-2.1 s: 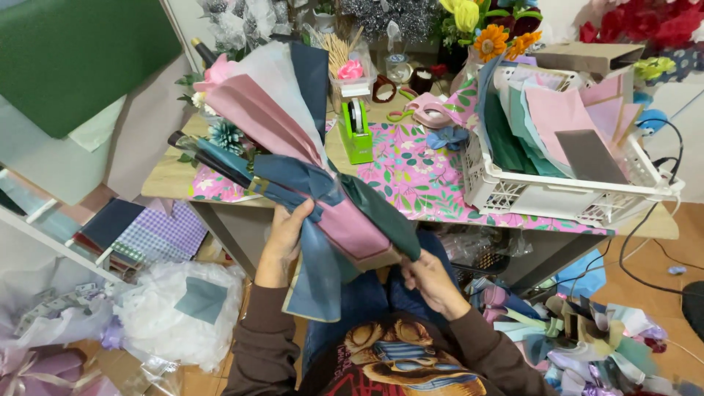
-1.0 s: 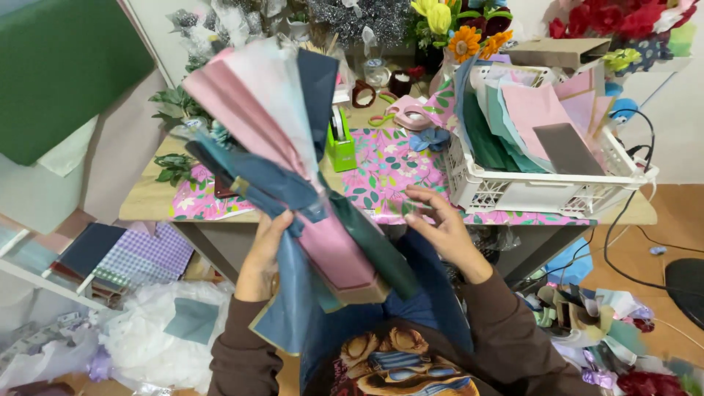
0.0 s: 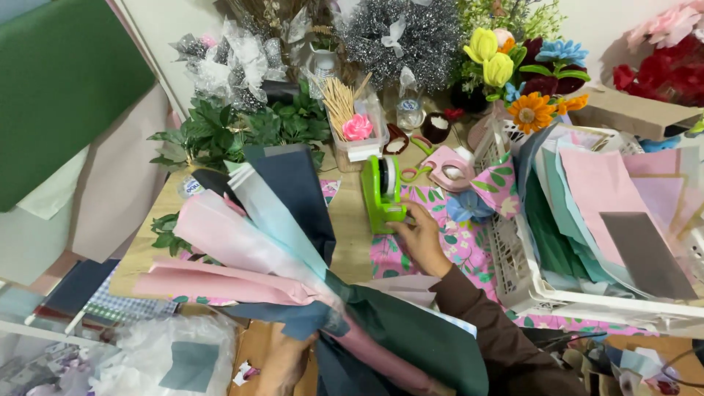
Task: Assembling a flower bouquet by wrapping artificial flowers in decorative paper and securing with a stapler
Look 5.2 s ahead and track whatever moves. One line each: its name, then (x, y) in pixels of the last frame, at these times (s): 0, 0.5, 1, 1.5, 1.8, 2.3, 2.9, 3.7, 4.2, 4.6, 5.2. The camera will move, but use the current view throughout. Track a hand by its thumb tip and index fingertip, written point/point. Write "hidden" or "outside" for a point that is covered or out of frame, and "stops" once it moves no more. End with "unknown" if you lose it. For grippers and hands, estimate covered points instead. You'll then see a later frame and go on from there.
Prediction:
paper-wrapped flower bouquet: (324, 303) (341, 252) (376, 233) (386, 235) (386, 248) stops
green tape dispenser: (384, 195) (403, 185) stops
teal gold-edged wrapping sheet: (561, 220) (561, 220) (561, 220) (561, 220) (561, 220) (561, 220) (620, 189) (573, 209) (639, 188) (647, 182) (453, 310)
pink-topped stack of wrapping sheets: (614, 215) (614, 215) (614, 215) (614, 215) (614, 215) (614, 215) (667, 172) (625, 216) stops
left hand: (318, 335)/(308, 307) (348, 276)/(348, 269) (391, 254)/(385, 251) (409, 303)/(399, 282) (409, 302)/(399, 272) (425, 303)/(421, 277) (435, 314)/(440, 302) (431, 317)/(435, 307) (427, 315)/(432, 306) (446, 319)/(452, 305) (447, 332)/(462, 318)
right hand: (389, 224)/(396, 204) (434, 199)/(446, 171) (448, 260)/(451, 234) (415, 271)/(407, 241) (423, 282)/(421, 248) (560, 253)/(584, 210) (696, 209)/outside (573, 243)/(601, 230) (683, 212)/(677, 221) (702, 225)/(698, 227) (567, 317)/(561, 299)

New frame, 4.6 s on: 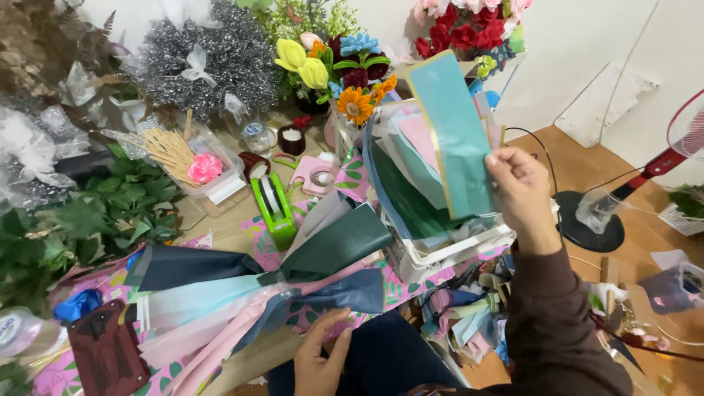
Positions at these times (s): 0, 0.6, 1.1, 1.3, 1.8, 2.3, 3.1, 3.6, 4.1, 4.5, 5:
teal gold-edged wrapping sheet: (453, 134) (327, 349) (355, 369) (349, 356) (332, 363) (324, 353) (360, 356) (339, 334) (367, 366) (354, 349) (351, 359)
left hand: (347, 329)/(348, 313) (314, 372)/(321, 352) (347, 367)/(353, 357) (331, 361)/(323, 346) (323, 358)/(327, 360) (338, 343)/(334, 337) (349, 373)/(328, 344) (326, 341)/(317, 334) (344, 353)/(341, 348) (347, 350)/(332, 335) (339, 357)/(332, 355)
right hand: (489, 161)/(487, 163) (413, 295)/(405, 280) (367, 368)/(351, 352) (358, 356)/(350, 349) (340, 390)/(334, 360) (340, 362)/(332, 357) (361, 359)/(349, 343) (356, 335)/(346, 308) (351, 359)/(347, 357) (362, 357)/(350, 342) (359, 360)/(352, 350)

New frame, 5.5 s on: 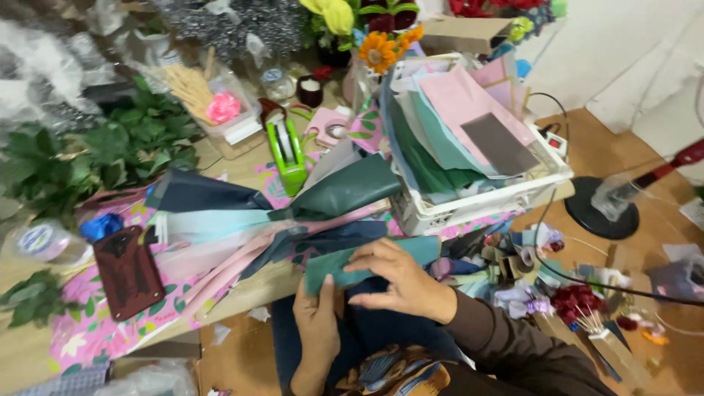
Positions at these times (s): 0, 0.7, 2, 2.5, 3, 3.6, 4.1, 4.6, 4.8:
teal gold-edged wrapping sheet: (363, 264) (377, 291) (384, 287) (372, 247) (352, 274) (372, 299) (358, 281) (367, 282) (378, 281)
left hand: (328, 279)/(329, 267) (350, 290)/(353, 286) (346, 280)/(336, 266) (332, 281)/(319, 271) (321, 294)/(310, 288) (322, 299)/(317, 296) (334, 280)/(314, 253) (340, 283)/(333, 280) (348, 282)/(339, 279)
right hand: (352, 303)/(344, 270) (359, 281)/(357, 277) (359, 265)/(355, 260) (339, 286)/(334, 279) (380, 271)/(368, 243) (346, 296)/(346, 293) (352, 255)/(353, 253) (375, 259)/(376, 255) (387, 254)/(399, 257)

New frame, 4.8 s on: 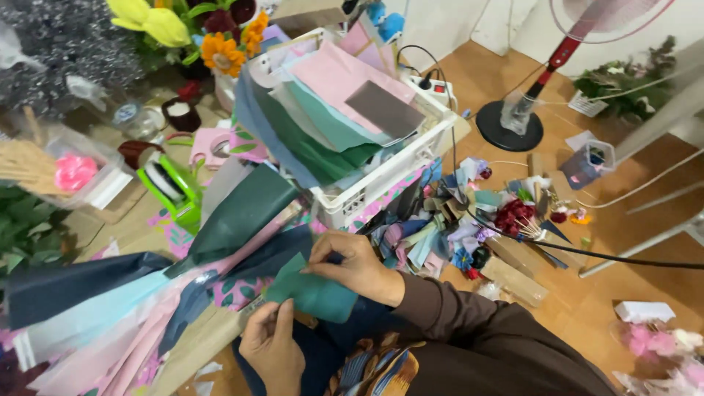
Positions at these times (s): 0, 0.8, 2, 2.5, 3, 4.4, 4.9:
teal gold-edged wrapping sheet: (311, 294) (347, 290) (337, 253) (319, 250) (319, 255) (287, 287) (293, 282)
left hand: (287, 304)/(276, 305) (333, 284)/(324, 263) (304, 291)/(254, 255) (294, 294)/(283, 277) (310, 282)/(282, 257) (271, 307)/(257, 290) (259, 293)/(259, 282)
right hand: (304, 269)/(316, 267) (362, 266)/(350, 244) (380, 254)/(370, 230) (369, 258)/(357, 230) (360, 253)/(352, 246) (313, 264)/(290, 230) (291, 261)/(284, 250)

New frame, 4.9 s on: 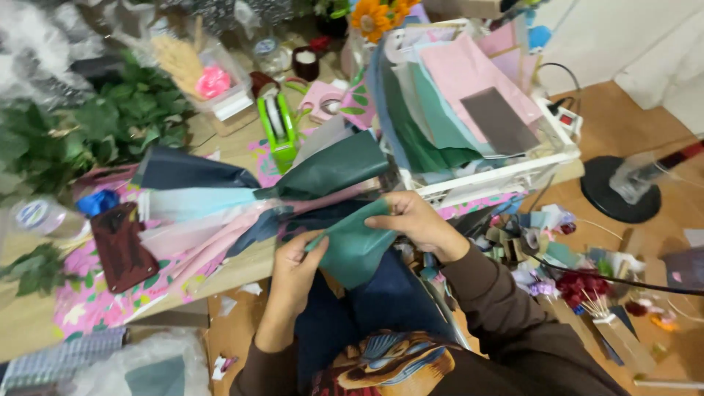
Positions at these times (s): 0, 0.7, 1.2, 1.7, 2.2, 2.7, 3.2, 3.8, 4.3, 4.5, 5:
teal gold-edged wrapping sheet: (357, 242) (368, 239) (364, 258) (359, 250) (383, 244) (428, 247) (432, 255) (435, 241) (446, 249) (433, 242) (370, 250)
left hand: (325, 238)/(328, 229) (346, 251)/(343, 229) (330, 263)/(323, 230) (313, 260)/(312, 238) (339, 251)/(339, 227) (357, 281)/(364, 255) (377, 274)/(388, 262) (358, 244)/(359, 237) (363, 247)/(357, 243) (359, 248)/(359, 242) (338, 267)/(337, 261)
right hand: (365, 223)/(363, 210) (364, 282)/(359, 272) (379, 285)/(352, 272) (428, 269)/(406, 261) (366, 294)/(346, 268) (404, 269)/(397, 263) (427, 261)/(421, 250) (404, 247)/(395, 244) (401, 245)/(392, 240) (382, 250)/(379, 237) (336, 258)/(326, 254)

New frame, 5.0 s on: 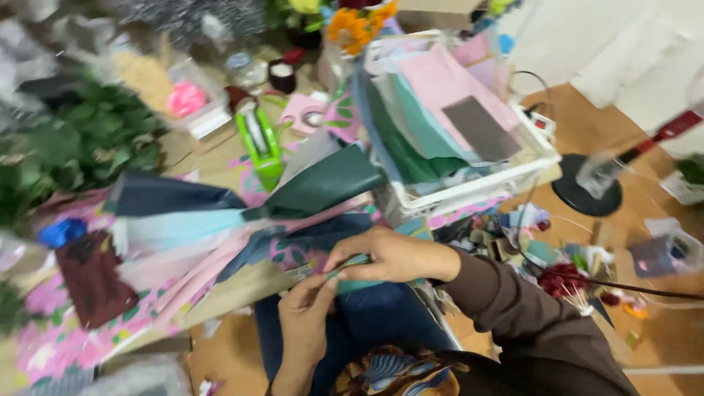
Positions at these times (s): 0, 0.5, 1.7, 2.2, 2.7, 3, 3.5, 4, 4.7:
paper-wrapped flower bouquet: (259, 220) (259, 220) (273, 211) (271, 214) (278, 215) (277, 218) (277, 208) (283, 200) (285, 197)
green tape dispenser: (259, 143) (259, 143) (259, 143) (262, 146) (253, 148) (245, 150) (237, 153) stops
teal gold-edged wrapping sheet: (368, 264) (327, 185) (298, 185) (298, 189) (306, 190) (308, 196) (307, 196) (324, 188) (299, 198)
left hand: (334, 283)/(333, 277) (268, 220)/(265, 220) (266, 225)/(264, 223) (271, 234)/(264, 224) (269, 235)/(267, 225) (272, 236)/(273, 225) (274, 223)/(275, 216) (273, 219)/(275, 212) (271, 217)/(269, 203)
right hand: (338, 277)/(325, 273) (271, 213)/(267, 204) (269, 124)/(278, 128) (281, 150)/(285, 149) (269, 156)/(271, 153) (260, 160)/(264, 157) (244, 183)/(241, 179) (287, 202)/(291, 198) (267, 153)/(285, 148)

